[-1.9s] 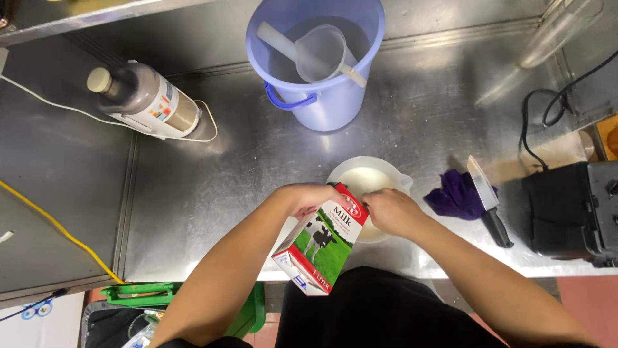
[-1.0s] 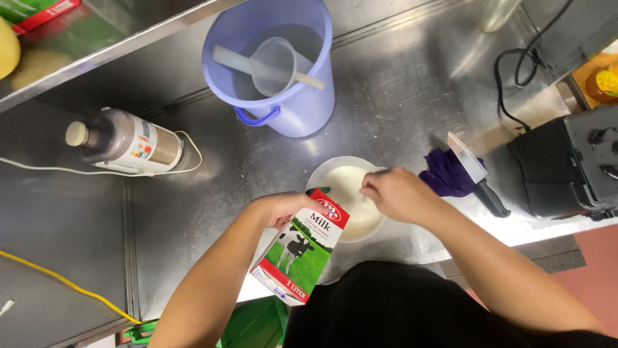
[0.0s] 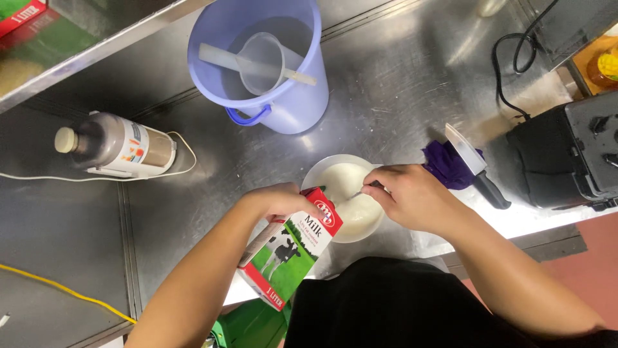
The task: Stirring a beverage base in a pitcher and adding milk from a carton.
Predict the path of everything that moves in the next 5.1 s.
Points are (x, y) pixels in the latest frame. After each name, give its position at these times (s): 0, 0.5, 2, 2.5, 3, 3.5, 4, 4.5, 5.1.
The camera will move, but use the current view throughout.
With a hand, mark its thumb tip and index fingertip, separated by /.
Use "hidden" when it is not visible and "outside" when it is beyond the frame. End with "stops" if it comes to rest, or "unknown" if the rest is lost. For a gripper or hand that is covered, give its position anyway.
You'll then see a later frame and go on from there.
red and green milk carton: (290, 248) (297, 235) (272, 214) outside outside stops
thin black-handled metal spoon: (359, 193) (392, 192) hidden hidden (367, 192) (343, 216) (346, 204) (341, 228) (304, 225)
left hand: (322, 217)/(314, 215) (339, 222)/(324, 204) (229, 275)/(182, 277) outside (265, 269)/(261, 259) (316, 231)/(303, 220) stops
right hand: (365, 193)/(367, 185) (403, 194)/(404, 189) unknown

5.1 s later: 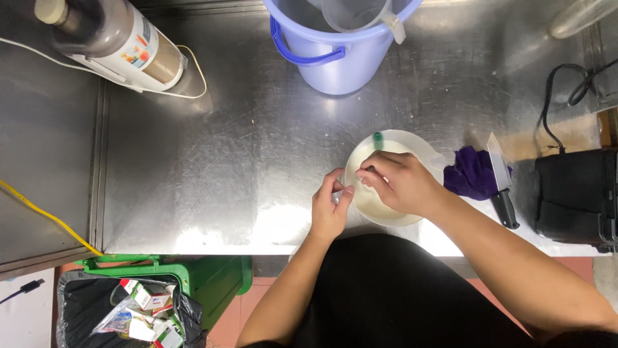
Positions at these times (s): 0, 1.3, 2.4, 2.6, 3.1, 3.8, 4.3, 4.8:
thin black-handled metal spoon: (363, 177) (362, 198) (381, 186) (387, 191) (399, 177) (357, 206) (344, 196) (362, 185)
green-handled spatula: (378, 141) (378, 141) (378, 141) (378, 141) (378, 141) (375, 142) (400, 185) (422, 177)
left hand: (351, 189)/(344, 170) (350, 189)/(344, 173) (350, 191)/(343, 175) (350, 191)/(344, 174) (392, 190)/(392, 164) (363, 208)/(360, 205) (342, 203)/(344, 198) (366, 187)/(366, 181)
right hand: (360, 177)/(366, 175) (392, 205)/(401, 219) (415, 182)/(425, 192) (403, 163)/(411, 181) (396, 189)/(392, 172) (370, 144)/(382, 144) (396, 187)/(399, 177) (410, 181)/(410, 174)

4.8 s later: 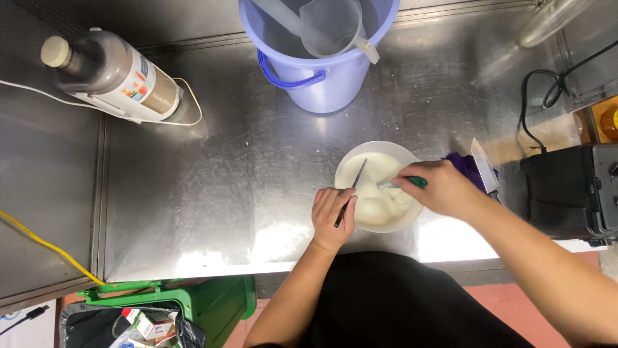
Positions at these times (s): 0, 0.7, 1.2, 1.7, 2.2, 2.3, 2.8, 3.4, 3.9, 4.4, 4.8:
green-handled spatula: (408, 182) (379, 200) (386, 186) (383, 195) (381, 192) (387, 183) (377, 195) (377, 192) (377, 193) (379, 181) (380, 192)
right hand: (397, 187)/(396, 180) (371, 199)/(374, 192) (376, 197)/(373, 190) (375, 201)/(373, 194) (375, 194)/(373, 187) (378, 192)/(375, 187) (373, 199)/(372, 193) (371, 198)/(371, 195) (373, 194)/(370, 188) stops

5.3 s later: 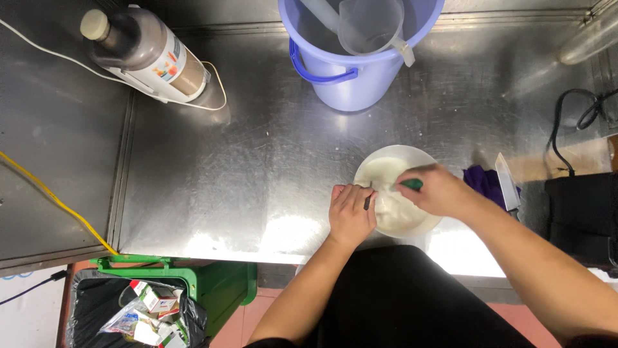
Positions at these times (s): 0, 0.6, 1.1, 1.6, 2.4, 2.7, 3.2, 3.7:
green-handled spatula: (408, 185) (410, 193) (412, 185) (400, 204) (404, 199) (402, 203) (410, 183) (405, 193)

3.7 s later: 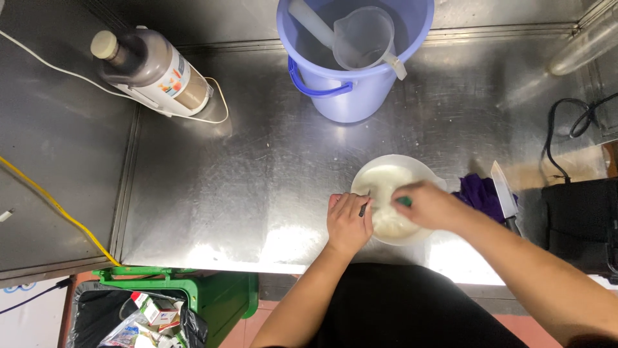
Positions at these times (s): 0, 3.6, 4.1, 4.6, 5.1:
thin black-handled metal spoon: (365, 205) hidden hidden hidden (391, 193)
green-handled spatula: (402, 201) hidden hidden (448, 188) (426, 186)

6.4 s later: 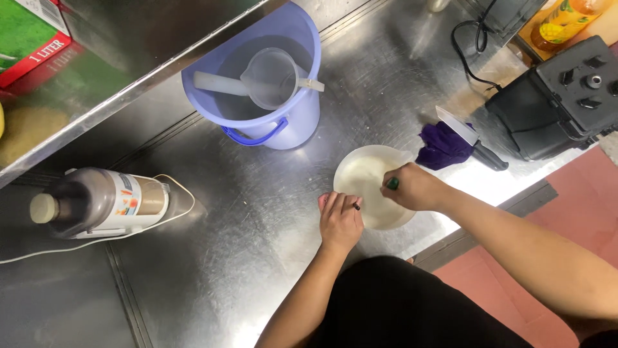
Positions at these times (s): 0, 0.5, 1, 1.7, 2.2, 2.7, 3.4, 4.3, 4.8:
green-handled spatula: (390, 184) (429, 179) (390, 208) (398, 176) (390, 190) (389, 191) (382, 190) (385, 177) (376, 179)
right hand: (383, 193)/(387, 190) (422, 186)/(418, 178) (395, 222)/(388, 209) (388, 183)/(390, 183) (385, 196)/(392, 196) (385, 197)/(390, 196) (377, 193)/(381, 190) stops

